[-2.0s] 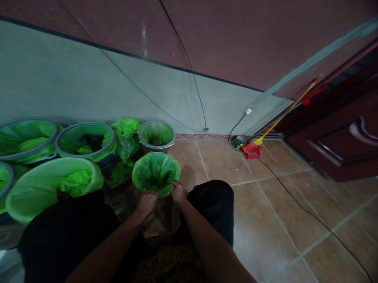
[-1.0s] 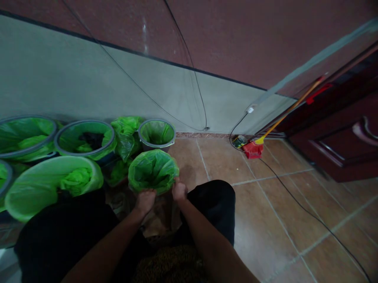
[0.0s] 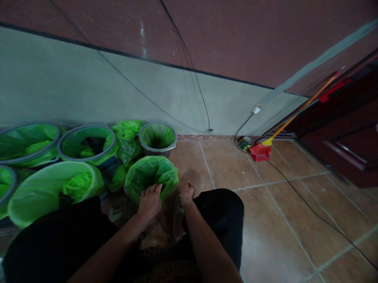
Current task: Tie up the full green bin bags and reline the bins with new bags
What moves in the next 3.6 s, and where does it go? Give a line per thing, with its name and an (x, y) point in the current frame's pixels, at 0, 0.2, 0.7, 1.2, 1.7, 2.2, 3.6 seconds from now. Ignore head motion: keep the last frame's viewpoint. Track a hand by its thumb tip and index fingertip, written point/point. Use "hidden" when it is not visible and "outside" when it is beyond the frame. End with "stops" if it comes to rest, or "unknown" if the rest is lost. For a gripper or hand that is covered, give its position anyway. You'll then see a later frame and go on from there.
left hand: (158, 197)/(160, 185) (176, 183)/(169, 174) (170, 181)/(171, 186) (164, 171)/(165, 174) (168, 171)/(169, 174) (163, 168)/(164, 172) (163, 164)/(164, 163)

